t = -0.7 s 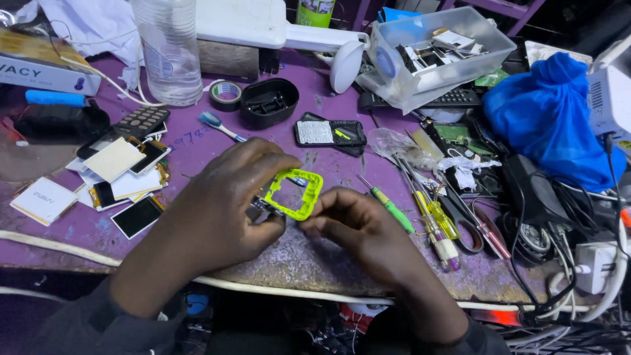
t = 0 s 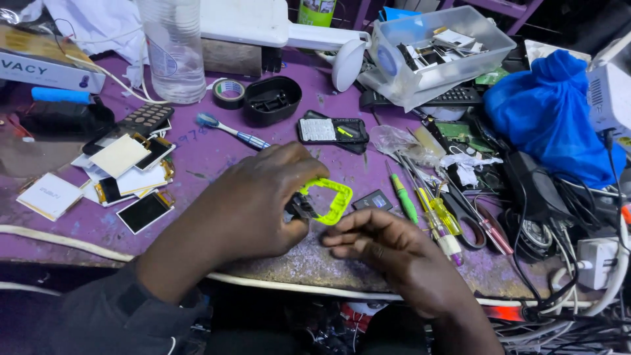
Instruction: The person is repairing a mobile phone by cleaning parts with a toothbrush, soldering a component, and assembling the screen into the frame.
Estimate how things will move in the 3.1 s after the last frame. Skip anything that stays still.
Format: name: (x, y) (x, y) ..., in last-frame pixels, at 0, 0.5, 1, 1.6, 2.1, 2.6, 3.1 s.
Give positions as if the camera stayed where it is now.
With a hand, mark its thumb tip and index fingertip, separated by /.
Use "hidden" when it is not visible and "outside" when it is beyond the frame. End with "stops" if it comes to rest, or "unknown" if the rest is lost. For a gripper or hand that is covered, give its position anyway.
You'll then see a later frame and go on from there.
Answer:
lime green phone frame: (322, 201) (347, 225) (350, 204) (344, 196) (340, 192) (351, 202) (345, 205)
phone circuit board with attached screen: (299, 207) (333, 223) (340, 220) (347, 216) (346, 213) (349, 222) (341, 222)
left hand: (304, 227)/(328, 172) (328, 241)/(352, 193) (327, 245)/(331, 192) (333, 242)/(326, 210) (339, 233)/(326, 203) (336, 241)/(331, 205) (332, 241)/(322, 205)
right hand: (356, 230)/(345, 216) (376, 238)/(373, 202) (369, 234)/(376, 197) (367, 226)/(368, 187) (363, 221)/(361, 187) (462, 273)/(430, 272) (508, 328)/(514, 320)

